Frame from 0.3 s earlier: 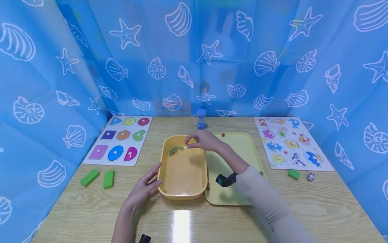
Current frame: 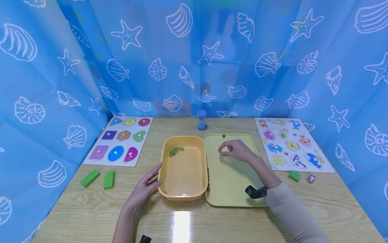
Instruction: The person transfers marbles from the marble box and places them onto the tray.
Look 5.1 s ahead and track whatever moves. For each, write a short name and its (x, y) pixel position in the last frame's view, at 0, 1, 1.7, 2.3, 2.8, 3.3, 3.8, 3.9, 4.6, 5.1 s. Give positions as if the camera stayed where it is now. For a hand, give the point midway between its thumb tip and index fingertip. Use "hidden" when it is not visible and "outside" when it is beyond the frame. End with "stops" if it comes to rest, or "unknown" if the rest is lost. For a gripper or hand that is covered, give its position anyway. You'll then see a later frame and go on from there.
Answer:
red glass marble: (219, 152) hidden hidden (212, 181) stops
green glass marble: hidden hidden (176, 152) (222, 152) (226, 156) hidden hidden hidden hidden hidden
green glass marble: hidden hidden hidden hidden hidden hidden (176, 152) (176, 152) (226, 160) (223, 162)
right hand: (221, 151) (180, 146) (181, 151) (224, 152) (215, 147) (178, 149) (180, 153) (180, 152) (227, 159) (198, 149)

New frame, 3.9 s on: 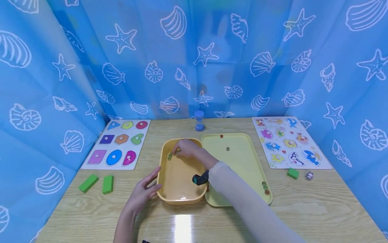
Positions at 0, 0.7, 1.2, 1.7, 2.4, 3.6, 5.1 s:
green glass marble: (175, 153) (224, 160) (221, 162) (218, 164) hidden hidden hidden
right hand: (178, 153) (226, 159) (196, 150) (172, 168) (176, 164) (187, 145) (220, 153)

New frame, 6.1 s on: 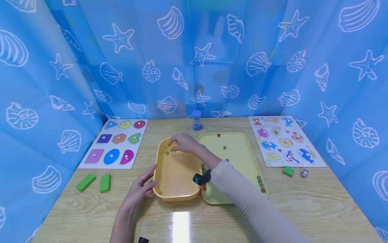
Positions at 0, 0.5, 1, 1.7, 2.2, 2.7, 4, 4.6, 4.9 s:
green glass marble: (174, 150) (172, 151) (201, 148) (222, 164) (222, 164) (222, 164) (222, 164) hidden hidden
green glass marble: (171, 150) (171, 150) (171, 150) (171, 150) (171, 150) (169, 149) hidden (218, 172) (218, 172)
right hand: (175, 147) (176, 149) (205, 148) (202, 147) (171, 150) (175, 149) (191, 143) (170, 155) (172, 151)

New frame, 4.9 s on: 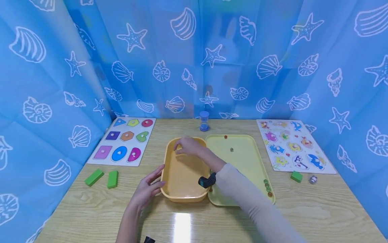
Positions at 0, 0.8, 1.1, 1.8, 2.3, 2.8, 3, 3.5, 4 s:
green glass marble: (175, 151) (229, 158) (230, 161) hidden hidden hidden hidden hidden hidden
right hand: (180, 151) (231, 158) (223, 152) (189, 150) (184, 152) stops

